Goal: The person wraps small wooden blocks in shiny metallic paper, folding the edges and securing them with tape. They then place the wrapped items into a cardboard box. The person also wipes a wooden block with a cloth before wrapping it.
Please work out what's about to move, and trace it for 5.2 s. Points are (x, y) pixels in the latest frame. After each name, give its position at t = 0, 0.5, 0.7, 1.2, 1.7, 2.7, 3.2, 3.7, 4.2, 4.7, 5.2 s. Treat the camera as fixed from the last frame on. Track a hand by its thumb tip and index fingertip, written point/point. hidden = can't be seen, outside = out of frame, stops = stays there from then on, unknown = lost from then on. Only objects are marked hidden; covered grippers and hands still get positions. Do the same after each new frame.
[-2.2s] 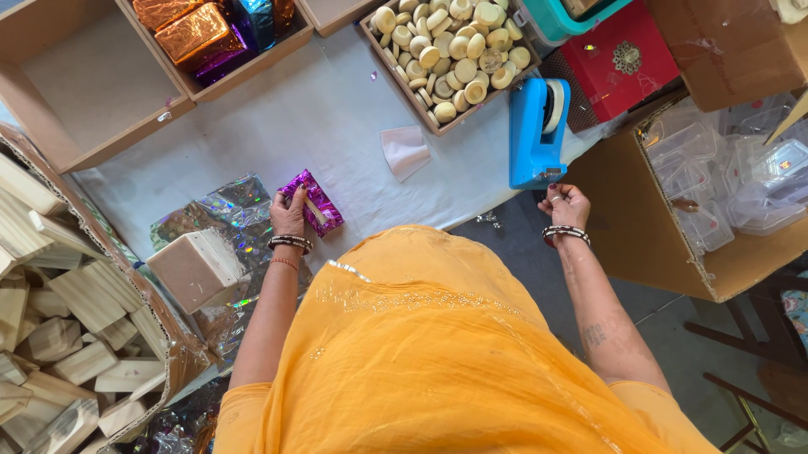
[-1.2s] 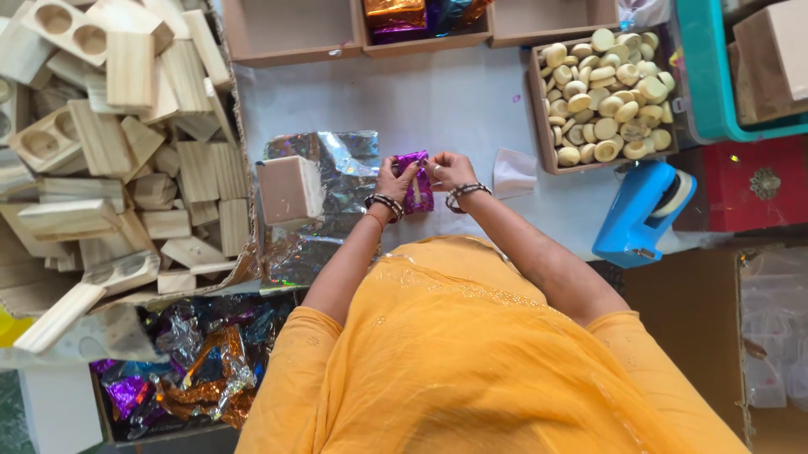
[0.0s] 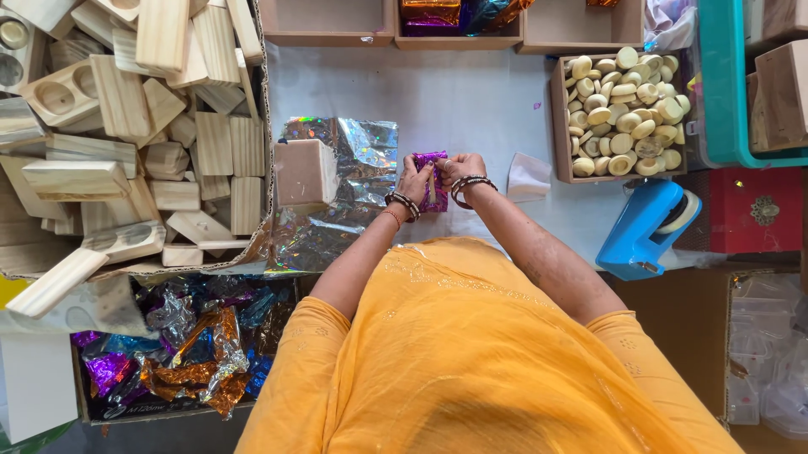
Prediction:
purple foil-wrapped block: (431, 182) (431, 179) (429, 179) (435, 168) (455, 155) (458, 169) (582, 50) (616, 5) (604, 11) (585, 23) (591, 5)
left hand: (430, 163)/(417, 157) (427, 161)/(413, 154) (427, 160)/(415, 154) (422, 148)/(420, 145) (410, 147)/(407, 150) (426, 175)/(421, 152) (426, 187)/(423, 152) (428, 181)/(426, 147) stops
right hand: (436, 159)/(444, 165) (438, 168)/(450, 182) (441, 178)/(455, 191) (453, 182)/(450, 180) (464, 179)/(479, 159) (488, 173)/(486, 163) (603, 69)/(615, 63) (637, 9)/(642, 18) (628, 9)/(636, 0) (605, 14)/(613, 1) (563, 21)/outside

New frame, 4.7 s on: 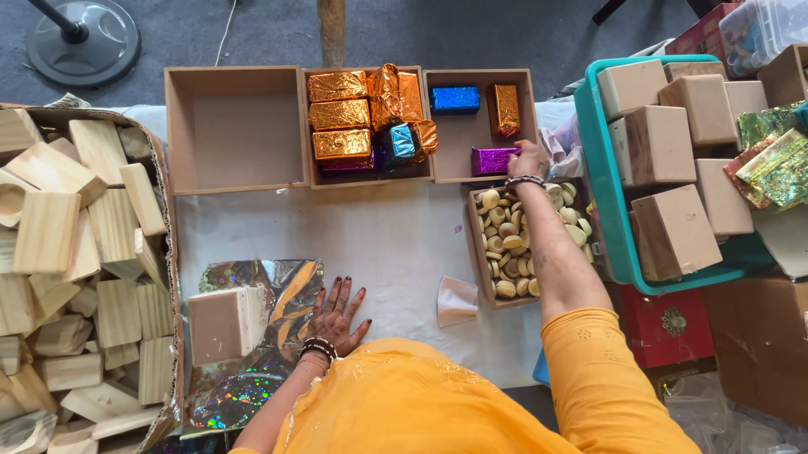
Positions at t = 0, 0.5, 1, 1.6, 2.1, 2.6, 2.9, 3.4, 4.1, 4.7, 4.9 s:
wooden block with swivel lid: (23, 436) (23, 436) (23, 436) (23, 436) (23, 436) (23, 436) (23, 436) (23, 436) outside (178, 350) (341, 304)
left hand: (367, 321)/(362, 288) (367, 321)/(363, 288) (365, 323)/(361, 289) (364, 328)/(358, 295) (356, 331)/(354, 302) (346, 341)/(349, 310) (357, 346)/(359, 322) (217, 393)/(211, 378) outside (116, 419)/(62, 395) (269, 380)/(238, 342)
right hand: (512, 155)/(517, 145) (475, 167)/(487, 146) (484, 159)/(501, 134) (423, 335)/(420, 312) (418, 335)/(418, 310) (411, 337)/(410, 314) (414, 329)/(413, 307) (426, 313)/(424, 291) (426, 317)/(436, 291) (386, 335)/(399, 311) (403, 320)/(393, 323)

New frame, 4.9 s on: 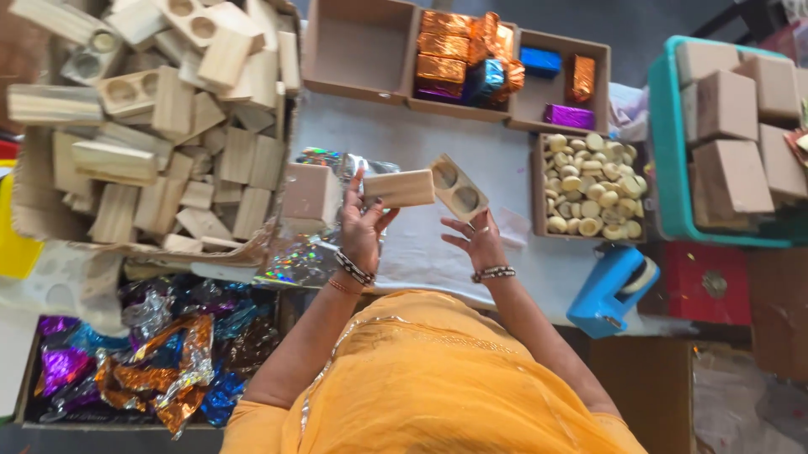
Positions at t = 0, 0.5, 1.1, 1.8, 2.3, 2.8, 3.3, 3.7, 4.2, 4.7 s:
wooden block with swivel lid: (425, 189) (482, 227) (463, 215) (478, 217) (453, 203) (444, 199) (435, 196) (425, 165) stops
small white cloth: (511, 228) (516, 223) (523, 217) (486, 179) (465, 162) (450, 160) (436, 161) (405, 203) stops
left hand: (381, 201)/(359, 170) (480, 212)/(491, 219) (465, 190)/(488, 209) (483, 185)/(502, 186) (448, 172)/(470, 175) (439, 167)/(460, 165) (427, 163)/(451, 164) (411, 151)/(438, 158) (411, 154)/(440, 157) (402, 152)/(436, 152)
right hand: (481, 207)/(468, 214) (538, 197)/(520, 195) (520, 226)/(523, 220) (488, 170)/(485, 146) (469, 154)/(474, 122) (444, 157)/(457, 120) (434, 163)/(442, 129) (404, 207)/(407, 169) stops

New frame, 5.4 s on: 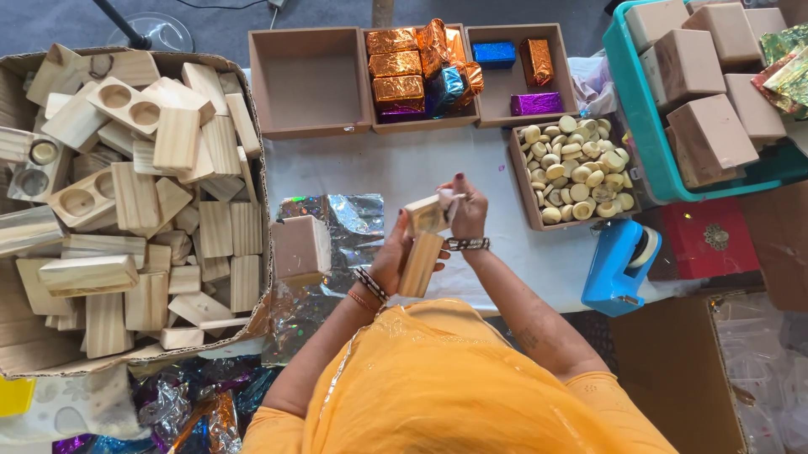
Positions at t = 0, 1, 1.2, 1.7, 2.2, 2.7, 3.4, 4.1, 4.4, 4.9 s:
wooden block with swivel lid: (423, 245) (419, 230) (420, 230) (419, 233) (426, 232) (421, 239) (424, 234) (431, 208) (438, 219) (433, 224)
small white cloth: (449, 202) (437, 197) hidden hidden hidden hidden hidden (451, 221) (452, 195) (450, 177)
left hand: (405, 212)/(441, 230) (439, 255)/(431, 216) (430, 256)/(421, 206) (428, 255)/(426, 213) (429, 253)/(430, 233) (430, 259)/(431, 226) (427, 256)/(424, 220) (391, 207)/(418, 206) (412, 211)/(431, 192) (405, 209)/(424, 196)
right hand: (460, 177)/(442, 190) (423, 223)/(411, 211) (426, 214)/(412, 196) (433, 213)/(415, 197) (415, 239)/(395, 208) (418, 227)/(403, 202) (435, 218)/(429, 222) (426, 238)/(412, 215) (409, 220)/(403, 184) (410, 207)/(404, 164)

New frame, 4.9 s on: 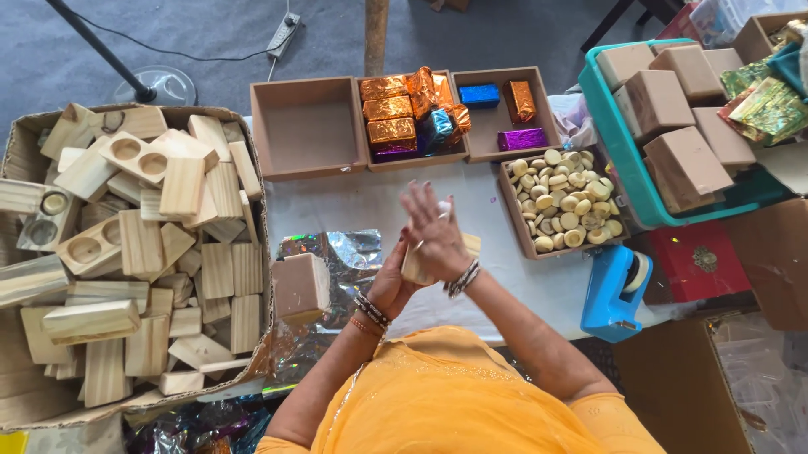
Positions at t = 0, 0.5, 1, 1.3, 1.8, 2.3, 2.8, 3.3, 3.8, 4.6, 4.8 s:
wooden block with swivel lid: (429, 256) (429, 247) (427, 256) (413, 245) (411, 243) (409, 247) (402, 242) (417, 261) (422, 261) (409, 248) (406, 242)
small white cloth: (443, 211) (440, 210) (443, 212) hidden hidden hidden (412, 258) (456, 226) (447, 232) (434, 242) (432, 233)
left hand: (402, 242)/(420, 230) (398, 236)/(418, 227) (395, 243)/(414, 235) (390, 243)/(397, 233) (398, 242)/(389, 235) (389, 233)/(421, 235) (383, 236)/(408, 225) (412, 247)/(432, 244) (411, 237)/(423, 225) (395, 231)/(399, 220) (393, 233)/(374, 231)
right hand: (407, 240)/(400, 200) (404, 235)/(399, 204) (406, 236)/(399, 210) (441, 223)/(442, 230) (433, 250)/(431, 240) (408, 281)/(400, 257) (381, 299)/(376, 259) (452, 209)/(452, 200) (425, 224)/(411, 207) (443, 217)/(419, 225) (426, 236)/(419, 230)

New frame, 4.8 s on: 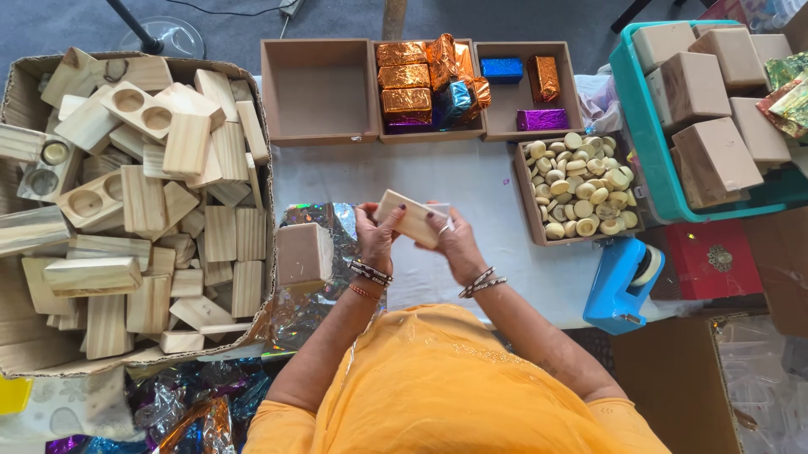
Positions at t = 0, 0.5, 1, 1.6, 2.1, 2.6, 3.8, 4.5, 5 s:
wooden block with swivel lid: (412, 218) (442, 242) (429, 238) (431, 237) (420, 212) (433, 244) (431, 247) (428, 243) (423, 247)
small white cloth: (439, 211) (461, 202) (430, 199) (448, 205) (458, 214) (441, 212) (437, 214) (440, 215) (423, 250)
left hand: (399, 207)/(380, 204) (442, 242)/(442, 224) (416, 216)/(434, 214) (415, 216)/(431, 212) (397, 210)/(382, 197) (407, 217)/(443, 220) (417, 220)/(443, 224) (416, 219)/(434, 208) (417, 217)/(434, 205)
right hand: (433, 213)/(427, 207) (478, 193)/(465, 200) (432, 206)/(423, 186) (451, 186)/(431, 197) (443, 209)/(440, 199) (432, 213)/(427, 199) (432, 203)/(428, 203) (443, 198)/(429, 197) (426, 227)/(417, 217)

